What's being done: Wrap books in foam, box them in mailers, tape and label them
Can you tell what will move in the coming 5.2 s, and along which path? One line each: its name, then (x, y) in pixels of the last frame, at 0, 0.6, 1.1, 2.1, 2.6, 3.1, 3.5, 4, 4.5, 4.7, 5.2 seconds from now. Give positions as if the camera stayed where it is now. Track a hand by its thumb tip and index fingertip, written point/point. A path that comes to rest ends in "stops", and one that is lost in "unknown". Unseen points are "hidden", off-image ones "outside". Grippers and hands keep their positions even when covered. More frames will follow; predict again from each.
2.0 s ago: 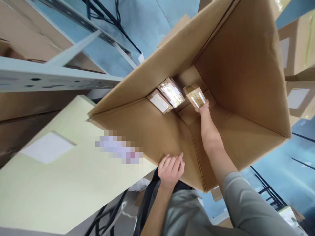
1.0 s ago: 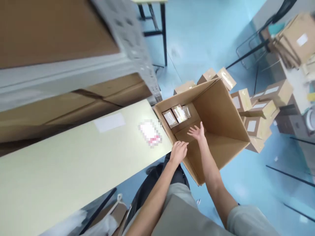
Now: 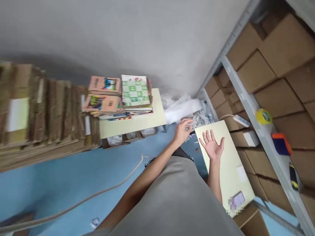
small peach picture book: (102, 104) (102, 104) (102, 104) (94, 104) (103, 108) (169, 134) (207, 143) (227, 147) (224, 151) (224, 148) (227, 149)
left hand: (188, 129)/(194, 122) (97, 109)/(90, 104) outside outside (87, 124)/(92, 121) (153, 130)/(158, 136) (208, 143)/(205, 144) (228, 149)/(226, 148) (227, 144)/(222, 144) (227, 145)/(221, 145) (227, 151)/(226, 152)
right hand: (223, 135)/(211, 131) (147, 75)/(132, 80) outside (57, 109)/(74, 102) (100, 120)/(98, 111) (162, 131)/(164, 130) (217, 147)/(216, 142) (229, 149)/(229, 148) (233, 152)/(229, 151) (231, 149)/(227, 149) (229, 145)/(224, 146)

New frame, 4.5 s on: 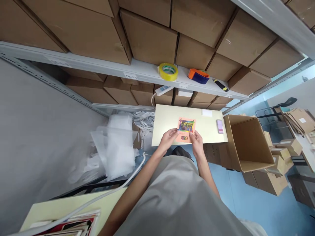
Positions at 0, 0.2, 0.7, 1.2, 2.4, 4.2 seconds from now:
small peach picture book: (186, 130) (183, 129) (186, 124) (191, 124) (204, 117) (194, 136)
left hand: (180, 131)/(179, 130) (181, 133)/(179, 134) (187, 133)/(187, 131) (188, 124)/(184, 122) (208, 125)/(210, 120) (187, 129)/(186, 128)
right hand: (189, 132)/(188, 129) (187, 130)/(185, 128) (183, 127)/(181, 128) (195, 124)/(192, 122) (199, 119)/(192, 117) (198, 132)/(199, 134)

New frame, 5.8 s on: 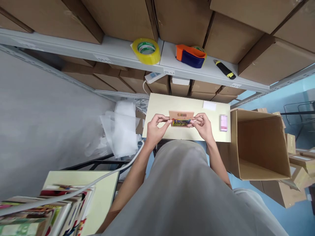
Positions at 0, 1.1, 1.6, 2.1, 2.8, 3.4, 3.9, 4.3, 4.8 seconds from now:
small peach picture book: (181, 119) (187, 114) (177, 119) (162, 108) (162, 105) stops
left hand: (172, 120)/(168, 120) (190, 127)/(194, 125) (172, 120)/(171, 118) (158, 113)/(157, 111) (132, 147)/(137, 144) outside unknown
right hand: (191, 121)/(192, 119) (184, 116)/(179, 118) (179, 126)/(180, 122) (167, 116)/(167, 113) (132, 148)/(137, 144) outside unknown

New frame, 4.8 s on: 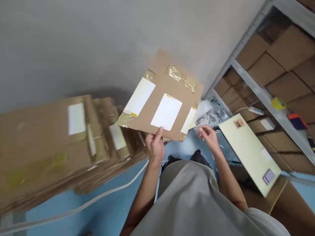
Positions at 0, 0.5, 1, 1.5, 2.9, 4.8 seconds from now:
cardboard mailer box with white labels: (162, 104) (244, 123) (267, 135) (263, 138) (263, 138) (256, 136)
left hand: (163, 126)/(160, 121) (233, 122)/(224, 121) (250, 129)/(247, 125) (248, 131)/(248, 130) (253, 134)/(250, 133) (247, 130)/(242, 130)
right hand: (198, 128)/(198, 130) (258, 141)/(254, 141) (270, 150)/(266, 151) (266, 152)/(259, 151) (258, 145)/(257, 146) (259, 142)/(252, 141)

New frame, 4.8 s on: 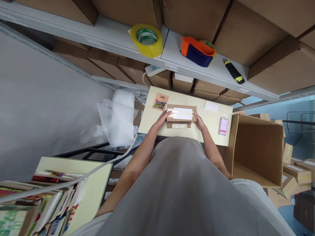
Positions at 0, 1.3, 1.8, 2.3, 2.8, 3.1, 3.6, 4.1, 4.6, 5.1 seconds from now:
cardboard mailer box with white labels: (181, 116) (172, 117) stops
orange and blue tape dispenser: (198, 51) (198, 51) (193, 50) (183, 109) (179, 115) (177, 121) (181, 123) (187, 113) stops
left hand: (171, 112)/(171, 110) (185, 80)/(182, 64) (180, 92)/(181, 85) (176, 124)/(175, 123) (164, 117)/(162, 109) (165, 114)/(165, 111) (170, 118)/(168, 119) (158, 111)/(158, 112) (161, 113)/(160, 115) (167, 114)/(164, 113)
right hand: (194, 111)/(190, 112) (197, 74)/(202, 59) (193, 63)/(195, 58) (177, 122)/(178, 114) (174, 123)/(177, 116) (177, 129)/(178, 122) (177, 129)/(184, 127) (182, 117)/(193, 118) (183, 119)/(191, 119) (182, 119)/(190, 120)

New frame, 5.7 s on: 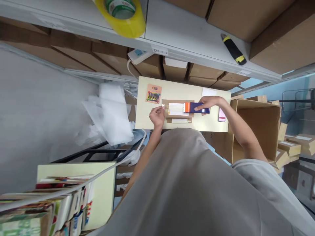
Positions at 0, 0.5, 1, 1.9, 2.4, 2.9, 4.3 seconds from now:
cardboard mailer box with white labels: (178, 111) (182, 113) (182, 112) (186, 115) (183, 111) (182, 112) (180, 107)
orange and blue tape dispenser: (196, 108) (210, 113) (205, 109) (190, 27) stops
left hand: (163, 107)/(163, 107) (167, 107)/(165, 107) (167, 107)/(164, 106) (184, 76)/(190, 73) (169, 107)/(166, 104) (168, 107)/(169, 110) (164, 110)/(164, 115)
right hand: (195, 114)/(201, 113) (204, 117)/(212, 117) (204, 112)/(206, 111) (194, 37)/(195, 23) (196, 103)/(202, 98) (193, 108)/(196, 104) (196, 112)/(195, 112)

